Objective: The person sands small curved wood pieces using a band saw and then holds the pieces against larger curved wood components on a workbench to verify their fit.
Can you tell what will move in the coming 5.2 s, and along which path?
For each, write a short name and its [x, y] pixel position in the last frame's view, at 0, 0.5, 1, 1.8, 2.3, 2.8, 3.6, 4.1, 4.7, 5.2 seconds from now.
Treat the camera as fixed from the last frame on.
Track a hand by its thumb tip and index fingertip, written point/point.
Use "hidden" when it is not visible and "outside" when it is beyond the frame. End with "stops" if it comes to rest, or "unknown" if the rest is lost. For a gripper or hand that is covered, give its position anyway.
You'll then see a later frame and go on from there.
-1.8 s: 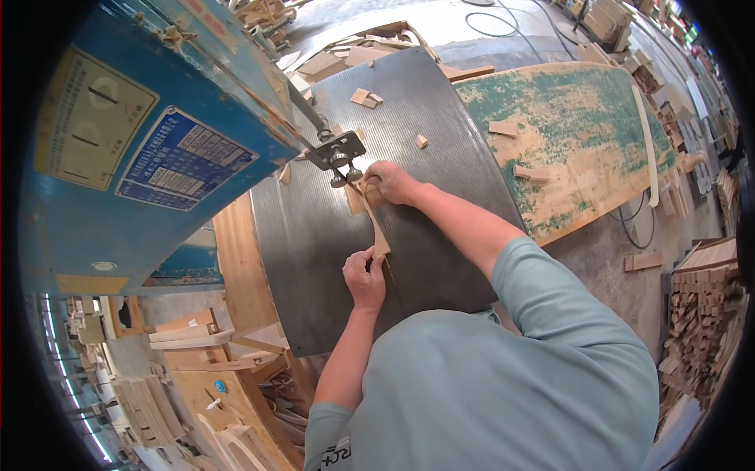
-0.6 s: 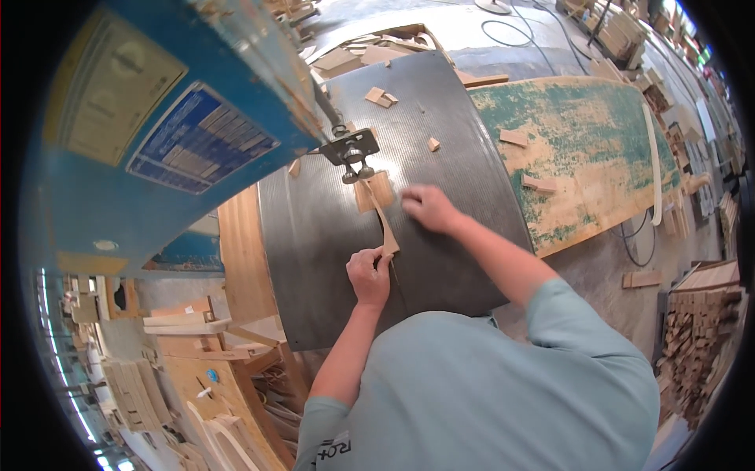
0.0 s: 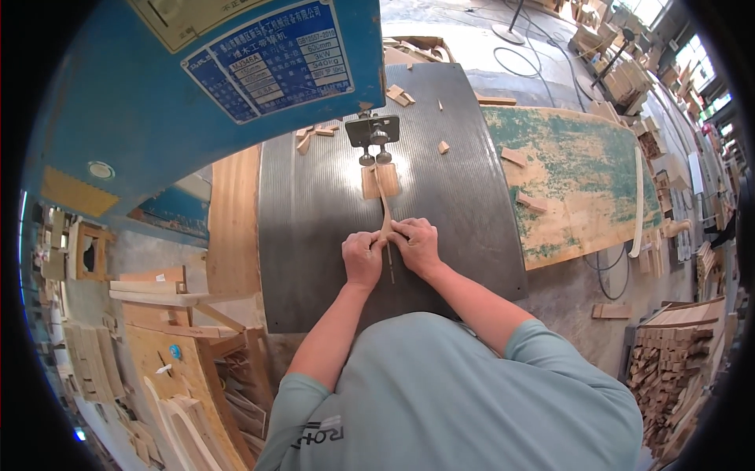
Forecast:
small curved wooden wedge: [386, 212] [384, 208] [392, 232] [321, 416] outside outside outside stops
left hand: [382, 241]/[380, 238] [379, 234]/[375, 230] [381, 259]/[379, 253] [328, 432]/[325, 426] outside outside outside outside stops
right hand: [393, 235]/[393, 226] [389, 228]/[390, 221] [398, 249]/[400, 233] [293, 382]/[300, 392] outside outside outside outside outside outside

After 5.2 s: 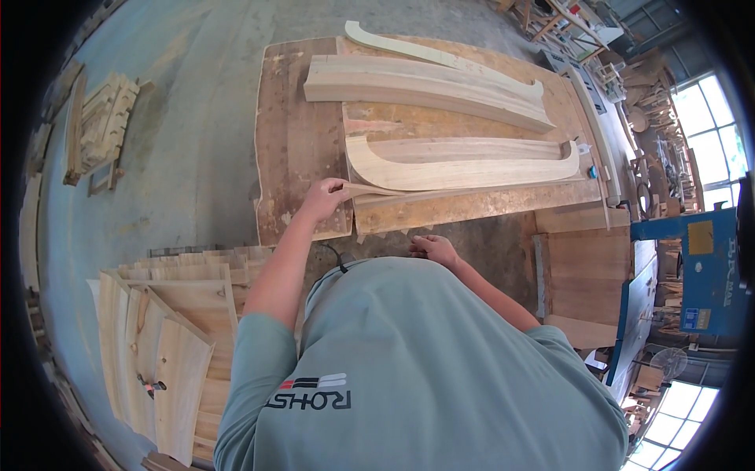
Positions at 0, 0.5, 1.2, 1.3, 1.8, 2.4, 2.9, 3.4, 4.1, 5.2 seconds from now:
small curved wooden wedge: [369, 190] [389, 242] [456, 308] [471, 323] [488, 389] [530, 417] [595, 395] [599, 383] stops
left hand: [346, 194]/[346, 186] [367, 245]/[369, 236] [443, 297]/[444, 288] [461, 311]/[463, 303] [521, 317]/[518, 313] [556, 301]/[552, 301] [562, 325]/[557, 324] [568, 338]/[562, 338] [563, 345]/[558, 344] [558, 346]/[554, 346]
right hand: [413, 237]/[411, 244] [426, 232]/[418, 240] [473, 322]/[465, 329] [483, 339]/[474, 346] [482, 390]/[480, 388] [528, 414]/[527, 411] [594, 395]/[590, 394] [595, 387]/[593, 386] [611, 371]/[612, 371] [598, 386]/[595, 388]

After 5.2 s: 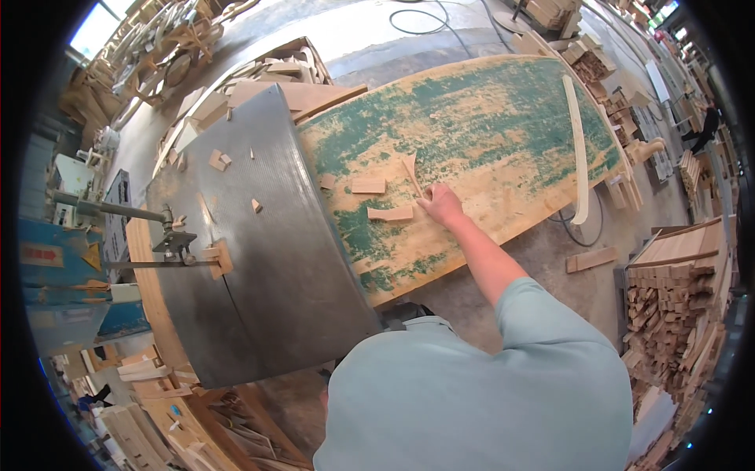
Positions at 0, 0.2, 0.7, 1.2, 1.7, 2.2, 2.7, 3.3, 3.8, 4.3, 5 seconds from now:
small curved wooden wedge: [412, 174] [420, 173] [304, 358] outside outside outside outside outside outside outside outside
left hand: [339, 384]/[340, 386] [345, 388]/[346, 390] [342, 401]/[349, 405] outside outside outside outside outside outside outside outside
right hand: [421, 199]/[430, 195] [424, 195]/[429, 193] [335, 375]/[341, 383] outside outside outside outside outside outside stops

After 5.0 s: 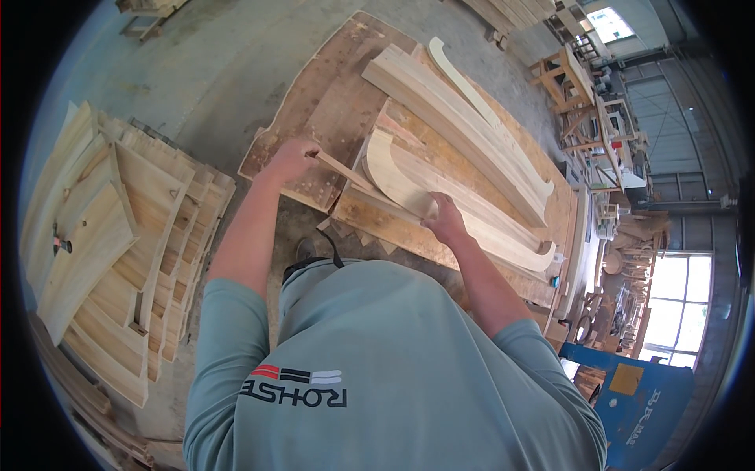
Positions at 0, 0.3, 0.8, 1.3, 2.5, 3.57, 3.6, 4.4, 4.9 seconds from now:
small curved wooden wedge: [344, 171] [352, 173] [360, 180] [365, 180] [426, 258] [498, 404] [499, 405] [522, 427] [523, 423]
long pale wood component with curved ends: [457, 220] [458, 219] [461, 220] [463, 222] [547, 253] stops
left hand: [316, 165]/[318, 153] [326, 168]/[328, 156] [335, 172]/[338, 162] [341, 172]/[344, 163] [411, 245]/[409, 242] [504, 394]/[501, 392] [506, 396]/[503, 394] [525, 420]/[524, 416] [530, 415]/[528, 412]
right hand: [422, 224]/[432, 194] [423, 225]/[433, 194] [423, 224]/[432, 194] [424, 223]/[433, 193] [435, 291]/[435, 288] [488, 416]/[484, 414] [490, 417]/[487, 415] [513, 432]/[510, 431] [516, 430]/[513, 429]

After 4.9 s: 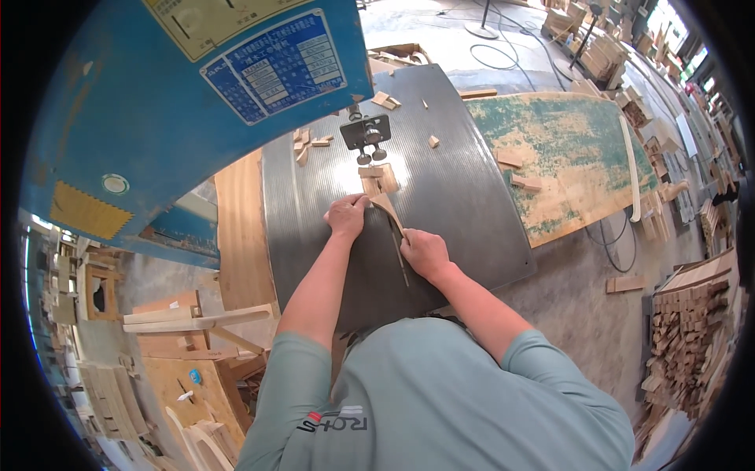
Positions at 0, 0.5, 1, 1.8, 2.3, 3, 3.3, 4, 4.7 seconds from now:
small curved wooden wedge: [388, 208] [388, 200] [387, 199] [385, 190] [391, 189] [339, 327] [312, 396] outside outside
left hand: [366, 197]/[363, 197] [370, 189]/[368, 190] [370, 186]/[366, 186] [366, 175]/[364, 176] [353, 173]/[351, 173] [310, 328]/[316, 325] [293, 404]/[295, 398] outside outside
right hand: [407, 237]/[408, 241] [400, 230]/[403, 232] [396, 232]/[401, 233] [393, 218]/[396, 220] [403, 217]/[406, 218] [382, 331]/[368, 312] [341, 393]/[332, 378] outside outside

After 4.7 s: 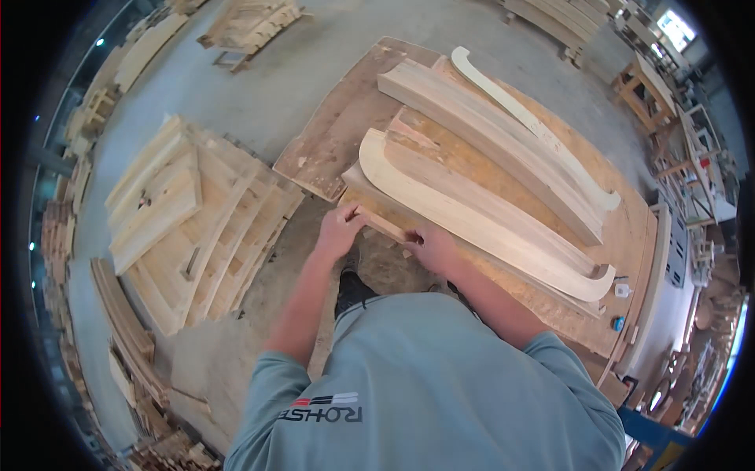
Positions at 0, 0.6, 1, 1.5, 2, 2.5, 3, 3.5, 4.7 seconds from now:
small curved wooden wedge: [381, 225] [374, 188] [375, 187] [379, 188] stops
left hand: [365, 218]/[360, 206] [358, 177]/[361, 172] [356, 177]/[361, 173] [362, 178]/[366, 173] [364, 176]/[368, 171] [363, 177]/[366, 174] [367, 180]/[371, 176] stops
right hand: [408, 247]/[411, 238] [390, 210]/[395, 204] [399, 213]/[411, 200] [418, 214]/[426, 187] [419, 208]/[424, 186] stops

